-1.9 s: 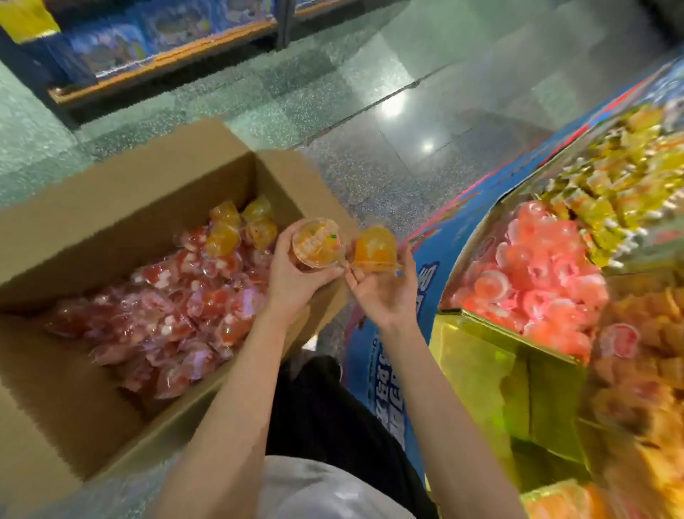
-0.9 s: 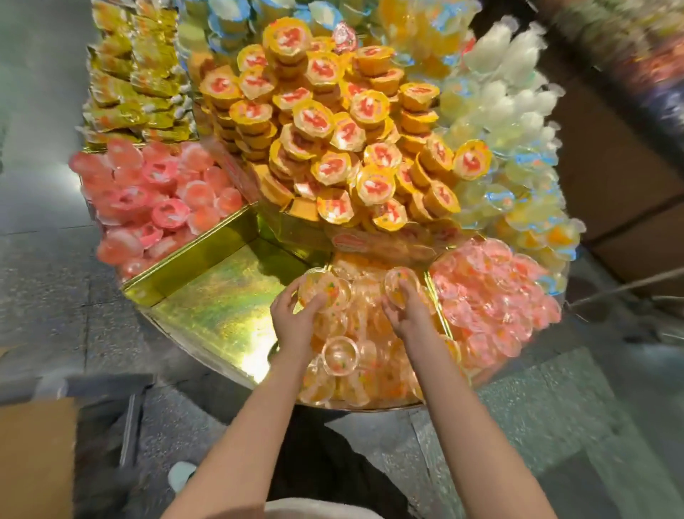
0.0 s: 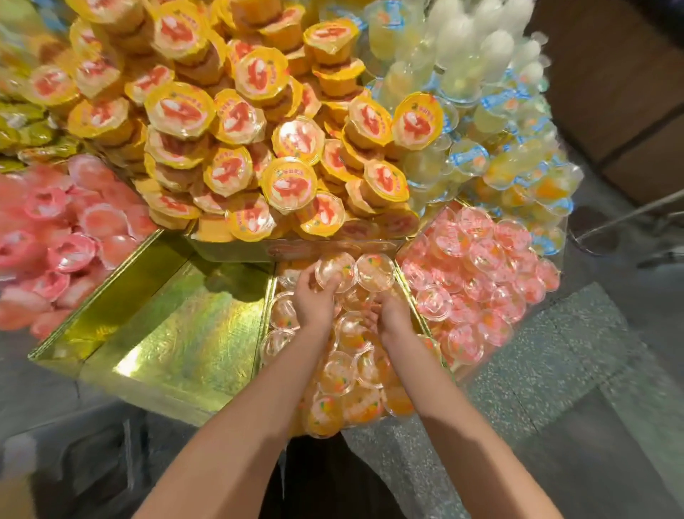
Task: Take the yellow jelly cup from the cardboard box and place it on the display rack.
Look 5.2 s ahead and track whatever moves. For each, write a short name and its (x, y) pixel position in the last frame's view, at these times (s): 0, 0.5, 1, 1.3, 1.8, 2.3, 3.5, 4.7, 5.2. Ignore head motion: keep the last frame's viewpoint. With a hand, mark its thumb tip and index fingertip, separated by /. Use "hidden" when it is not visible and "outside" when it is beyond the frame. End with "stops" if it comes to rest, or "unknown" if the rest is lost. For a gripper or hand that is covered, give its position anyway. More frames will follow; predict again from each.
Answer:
yellow jelly cup: outside outside outside outside outside outside outside outside (108, 440)
yellow jelly cup: outside outside outside outside outside outside outside outside (176, 417)
left hand: (339, 276)/(320, 268) (301, 293)/(296, 287) (45, 462)/(51, 442) outside outside outside outside outside (84, 466)/(88, 445)
right hand: (375, 300)/(368, 299) (317, 305)/(312, 307) (10, 442)/(15, 445) outside outside outside outside outside (133, 484)/(177, 394)

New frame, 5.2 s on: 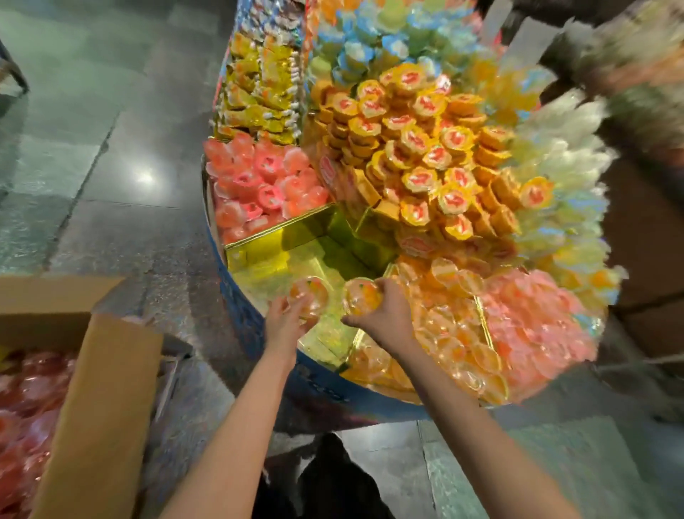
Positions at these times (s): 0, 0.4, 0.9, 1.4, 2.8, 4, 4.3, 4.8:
yellow jelly cup: (309, 296) (391, 287) (412, 266) (416, 262) hidden hidden hidden hidden
yellow jelly cup: (361, 296) (443, 300) (458, 300) (456, 301) hidden hidden hidden hidden
left hand: (310, 297)/(303, 292) (393, 286)/(381, 277) (413, 264)/(398, 261) (420, 262)/(401, 259) (91, 418)/(92, 406) outside outside outside
right hand: (340, 316)/(372, 280) (427, 310)/(457, 290) (446, 309)/(472, 288) (446, 305)/(466, 291) (124, 363)/(143, 364) outside outside outside

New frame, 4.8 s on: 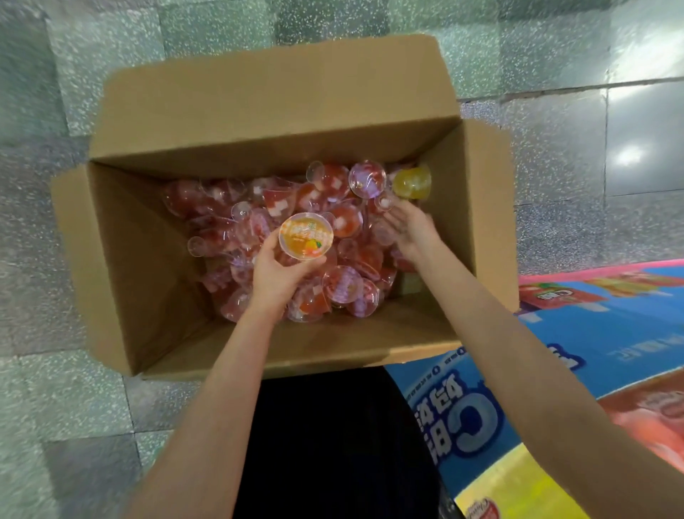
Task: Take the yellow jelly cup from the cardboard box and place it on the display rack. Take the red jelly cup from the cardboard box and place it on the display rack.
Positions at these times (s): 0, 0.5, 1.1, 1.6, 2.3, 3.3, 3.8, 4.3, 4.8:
yellow jelly cup: (306, 237) (314, 239) (348, 328) outside outside outside outside outside hidden
yellow jelly cup: (411, 182) (410, 185) (407, 307) outside outside outside outside outside hidden
left hand: (325, 259)/(296, 226) (329, 262)/(301, 232) (361, 333)/(350, 281) outside outside outside outside outside outside
right hand: (388, 205)/(385, 202) (414, 189)/(415, 193) (372, 322)/(418, 308) outside outside outside outside outside outside

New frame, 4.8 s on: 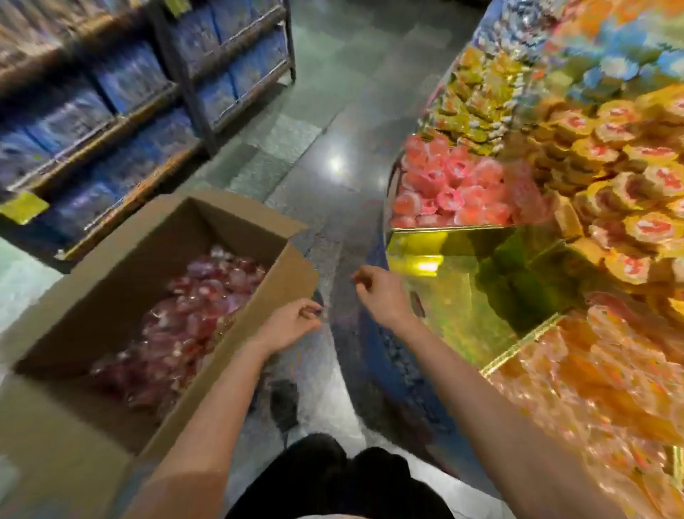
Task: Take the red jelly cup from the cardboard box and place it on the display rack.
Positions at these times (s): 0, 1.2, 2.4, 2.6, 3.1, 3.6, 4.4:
red jelly cup: hidden (178, 353) (189, 358) (174, 345) (219, 214) (397, 199) (453, 235)
red jelly cup: hidden (218, 336) (223, 319) (214, 304) (253, 201) (435, 206) (483, 261)
left hand: (318, 324)/(321, 310) (197, 341)/(156, 350) (197, 342)/(183, 359) (180, 329)/(175, 345) (215, 196)/(220, 210) (398, 203)/(392, 199) (457, 239)/(448, 229)
right hand: (360, 286)/(352, 284) (228, 326)/(207, 333) (228, 331)/(222, 304) (213, 321)/(219, 295) (228, 216)/(262, 194) (404, 198)/(443, 214) (469, 261)/(484, 274)

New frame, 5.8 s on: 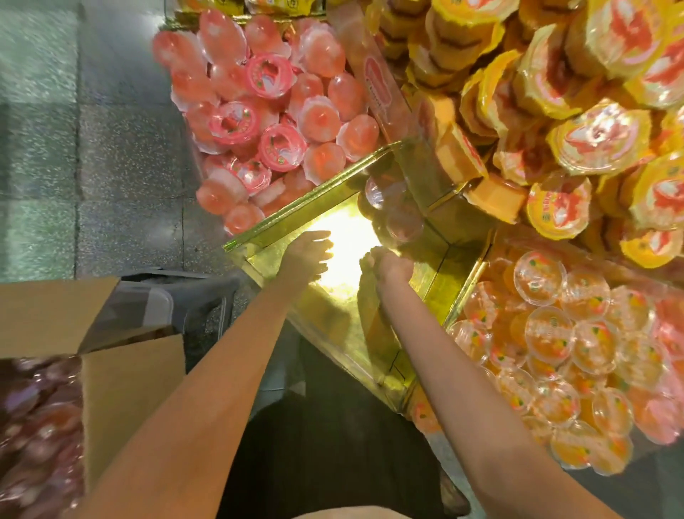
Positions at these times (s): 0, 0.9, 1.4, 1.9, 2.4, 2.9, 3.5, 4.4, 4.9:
red jelly cup: hidden hidden outside outside outside outside outside (132, 419) (325, 289)
red jelly cup: hidden hidden hidden outside outside outside outside (172, 376) (394, 274)
left hand: (327, 248)/(329, 238) outside outside outside outside outside outside (193, 394)/(137, 387) (347, 306)/(315, 266)
right hand: (386, 249)/(381, 248) outside outside (110, 499)/(110, 495) outside outside outside (202, 363)/(212, 345) (397, 275)/(385, 274)

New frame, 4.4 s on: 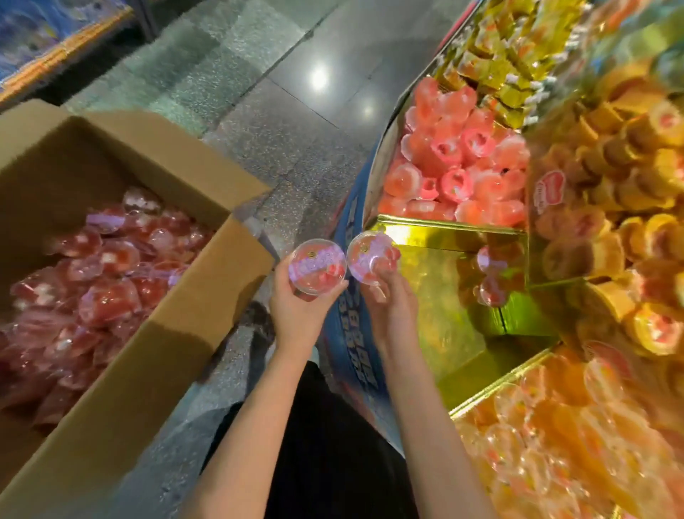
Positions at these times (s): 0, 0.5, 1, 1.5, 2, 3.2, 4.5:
red jelly cup: (317, 266) (445, 291) (462, 307) (464, 309) (465, 271) (474, 256) hidden
red jelly cup: (373, 257) (496, 316) (511, 322) (518, 323) (518, 323) (518, 323) hidden
left hand: (344, 287)/(306, 255) (442, 318)/(433, 275) (448, 321)/(447, 304) (455, 331)/(441, 292) (426, 298)/(432, 279) (273, 292)/(282, 276) (34, 404)/(24, 406)
right hand: (376, 268)/(373, 265) (487, 323)/(484, 313) (496, 324)/(490, 327) (449, 314)/(440, 310) (441, 281)/(445, 282) (305, 245)/(302, 235) (131, 306)/(112, 280)

